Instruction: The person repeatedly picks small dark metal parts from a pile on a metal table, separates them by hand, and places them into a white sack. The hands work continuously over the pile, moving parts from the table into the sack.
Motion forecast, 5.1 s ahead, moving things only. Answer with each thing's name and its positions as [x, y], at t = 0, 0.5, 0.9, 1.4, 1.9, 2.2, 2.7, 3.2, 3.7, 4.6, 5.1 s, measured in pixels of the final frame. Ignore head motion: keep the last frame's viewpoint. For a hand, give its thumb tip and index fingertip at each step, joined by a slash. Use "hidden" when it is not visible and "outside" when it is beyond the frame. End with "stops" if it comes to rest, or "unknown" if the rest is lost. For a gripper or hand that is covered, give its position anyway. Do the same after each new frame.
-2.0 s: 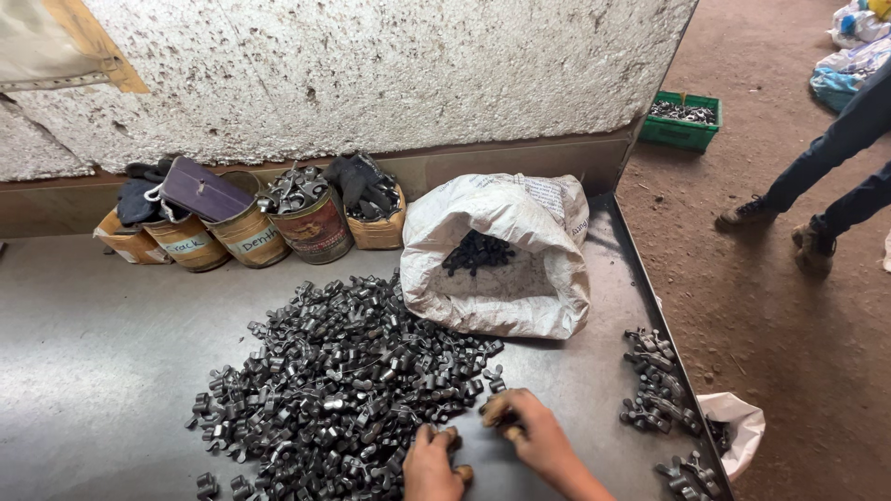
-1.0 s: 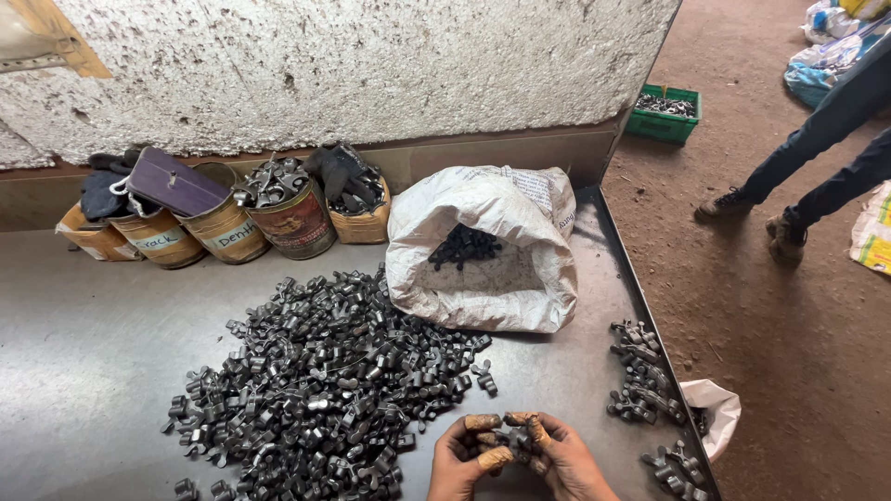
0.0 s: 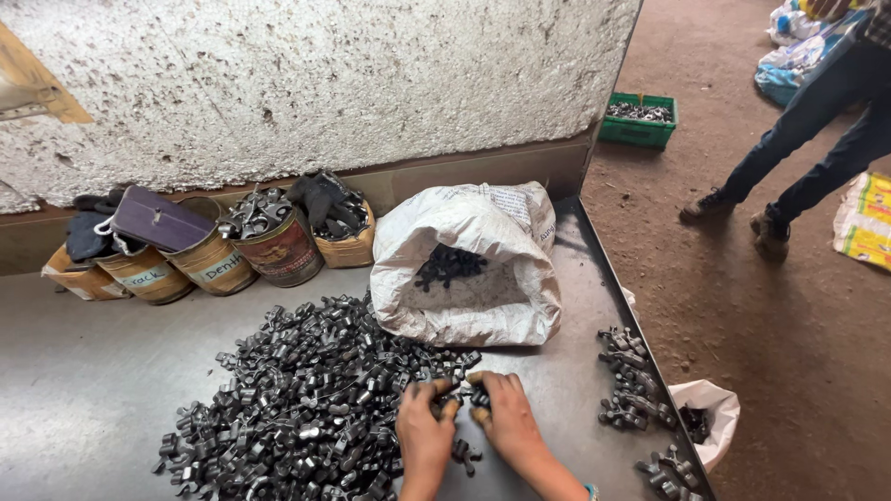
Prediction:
handful of dark metal clips: [464, 392] [514, 438] [508, 453] [515, 463] [511, 468] [495, 451] hidden hidden hidden hidden hidden
handful of dark metal clips: hidden hidden hidden hidden hidden hidden [495, 450] [509, 468] [512, 473] hidden hidden
left hand: [458, 402]/[445, 380] [471, 444]/[434, 396] [499, 481]/[472, 430] [505, 474]/[496, 439] [509, 473]/[500, 457] [494, 450]/[483, 439] [481, 446]/[466, 409] [509, 483]/[489, 429] [520, 488]/[504, 463] [458, 392]/[440, 357] [467, 498]/[436, 436]
right hand: [476, 413]/[476, 381] [525, 460]/[525, 421] [542, 483]/[538, 442] [543, 470]/[534, 447] [540, 453]/[523, 448] [527, 463]/[536, 444] [512, 462]/[513, 432] [536, 476]/[523, 431] [540, 474]/[522, 444] [503, 474]/[502, 438] [490, 468]/[488, 444]

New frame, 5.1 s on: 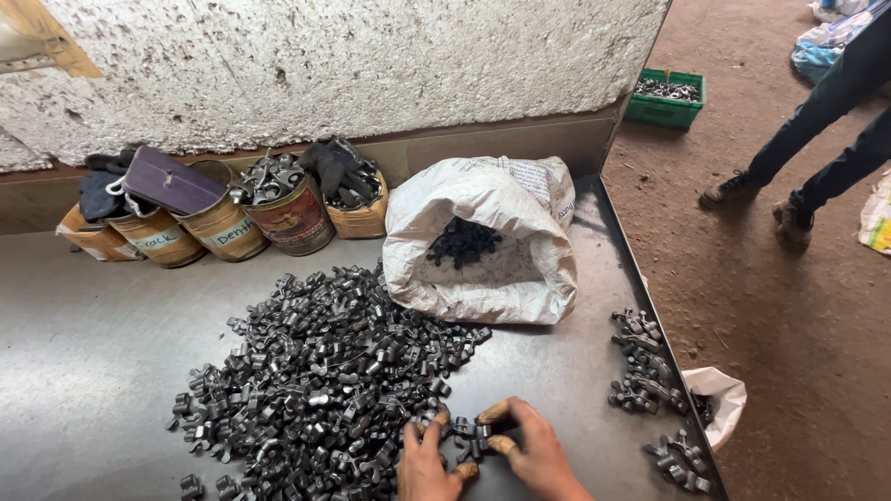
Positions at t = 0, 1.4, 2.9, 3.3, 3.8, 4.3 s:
handful of dark metal clips: [466, 436] [516, 436] hidden hidden hidden hidden
left hand: [469, 469]/[441, 408] [511, 453]/[491, 431] [505, 450]/[502, 418] [516, 460]/[499, 429] [524, 462]/[513, 435] [465, 348]/[451, 315]
right hand: [494, 442]/[492, 418] [552, 424]/[530, 421] [540, 458]/[534, 418] [544, 437]/[526, 426] [545, 440]/[524, 435] [529, 434]/[518, 404]

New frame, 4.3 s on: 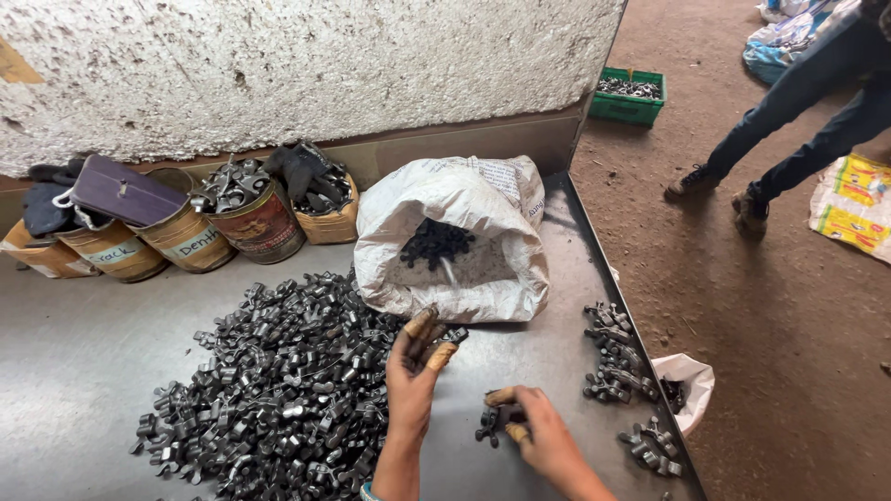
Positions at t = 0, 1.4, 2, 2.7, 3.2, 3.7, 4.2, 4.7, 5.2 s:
handful of dark metal clips: [494, 422] [504, 438] [504, 421] hidden hidden hidden hidden hidden hidden
heap of dark metal clips: hidden hidden hidden [339, 436] [451, 393] [484, 368] stops
handful of dark metal clips: hidden hidden hidden hidden hidden [468, 415] [498, 463] [510, 440] [511, 436]
left hand: [444, 349]/[428, 318] [494, 446]/[483, 427] [484, 466]/[459, 439] [353, 457]/[306, 433] [456, 437]/[411, 374] [461, 436]/[427, 373] [486, 480]/[460, 441] [503, 470]/[486, 429] [502, 441]/[481, 397]
right hand: [511, 431]/[498, 402] [521, 439]/[512, 416] [495, 419]/[496, 418] [363, 476]/[314, 426] [455, 404]/[433, 363] [501, 421]/[482, 396] [536, 474]/[529, 434] [525, 449]/[531, 416] [537, 447]/[529, 417]

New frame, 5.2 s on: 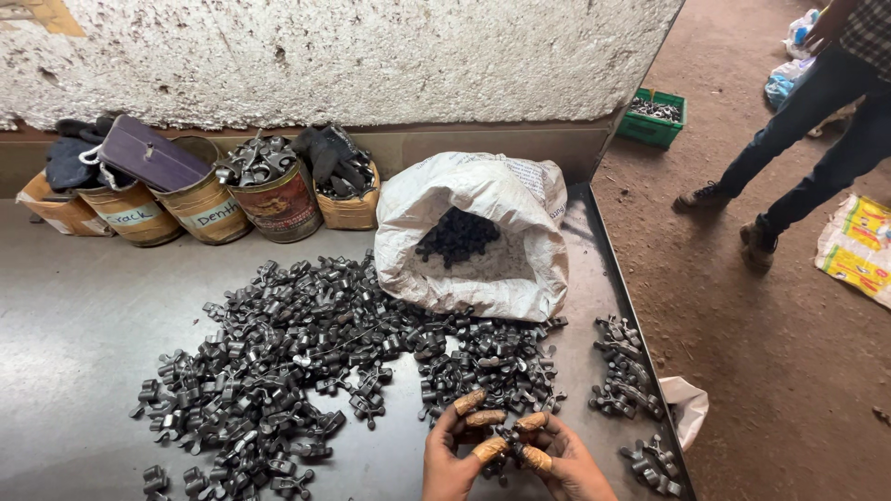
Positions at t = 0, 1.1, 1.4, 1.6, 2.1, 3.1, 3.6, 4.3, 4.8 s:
handful of dark metal clips: [507, 441] [513, 455] [479, 375] hidden hidden hidden hidden hidden hidden
dark metal clip: hidden hidden [495, 461] [493, 458] [495, 453] [512, 457] [596, 395] hidden hidden
left hand: [499, 444]/[481, 398] [503, 456]/[500, 428] [480, 383]/[478, 370] [463, 349]/[451, 317] [479, 456]/[474, 415] [502, 477]/[490, 431] [493, 463]/[477, 426] [482, 445]/[467, 396] [480, 440]/[460, 401]
right hand: [532, 454]/[526, 424] [527, 439]/[510, 433] [519, 459]/[518, 435] [518, 483]/[492, 455] [513, 467]/[524, 411] [521, 467]/[509, 440] [595, 403]/[600, 383] [545, 457]/[548, 420] [555, 465]/[566, 427]

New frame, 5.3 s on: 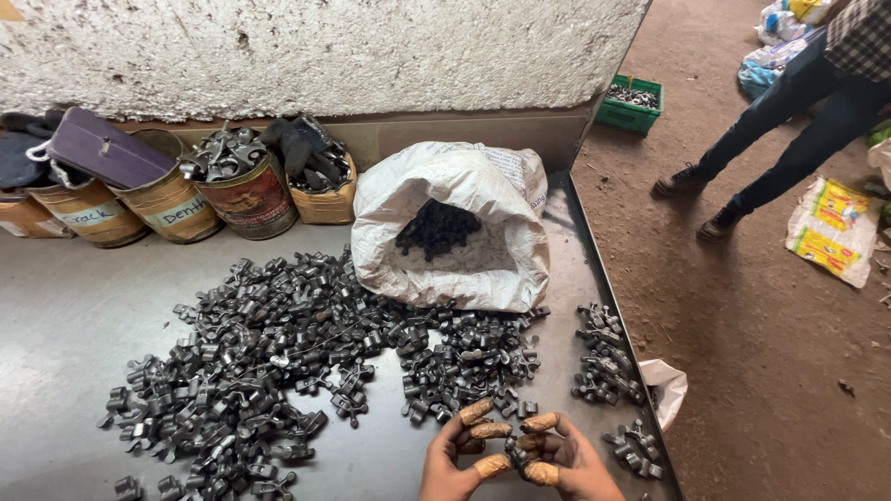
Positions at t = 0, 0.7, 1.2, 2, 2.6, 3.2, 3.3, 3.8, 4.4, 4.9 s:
handful of dark metal clips: [517, 451] [512, 452] [512, 451] [434, 407] hidden hidden hidden hidden hidden hidden
handful of dark metal clips: hidden hidden hidden [525, 425] [507, 442] [514, 446] [509, 448] hidden hidden hidden
handful of dark metal clips: hidden hidden hidden hidden hidden hidden hidden [483, 405] [497, 435] [501, 442]
left hand: [502, 462]/[487, 408] [523, 481]/[497, 426] [510, 463]/[495, 447] [460, 406]/[447, 376] [495, 452]/[479, 404] [513, 465]/[494, 423] [509, 461]/[495, 424] [453, 350]/[443, 320] [470, 442]/[452, 399] [486, 457]/[470, 417]
right hand: [539, 468]/[534, 422] [530, 471]/[528, 437] [522, 468]/[524, 434] [518, 440]/[527, 418] [524, 459]/[522, 423] [543, 433]/[520, 427] [536, 434]/[516, 425] [491, 421]/[488, 390] [510, 454]/[513, 419] [536, 450]/[527, 426]

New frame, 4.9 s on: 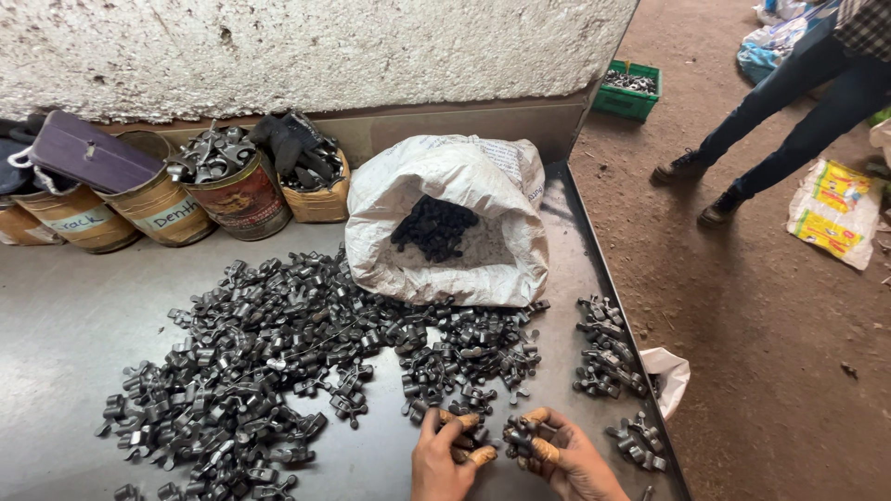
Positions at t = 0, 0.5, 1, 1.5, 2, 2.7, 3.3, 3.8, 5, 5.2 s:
handful of dark metal clips: hidden hidden [498, 438] [467, 423] [480, 413] [491, 426] [499, 435] [509, 442] [473, 400] hidden
left hand: [489, 452]/[472, 413] [491, 436]/[483, 414] [451, 345]/[444, 323] [448, 411]/[438, 390] [479, 409]/[478, 403] [477, 427]/[478, 419] [475, 432]/[482, 425] [502, 460]/[496, 418] [471, 408]/[468, 391] [456, 335]/[447, 306]
right hand: [539, 445]/[530, 421] [531, 439]/[520, 428] [494, 449]/[503, 417] [476, 437]/[481, 422] [495, 412]/[488, 395] [514, 422]/[500, 399] [528, 424]/[522, 405] [534, 422]/[510, 416] [509, 408]/[505, 389] [490, 419]/[464, 390]

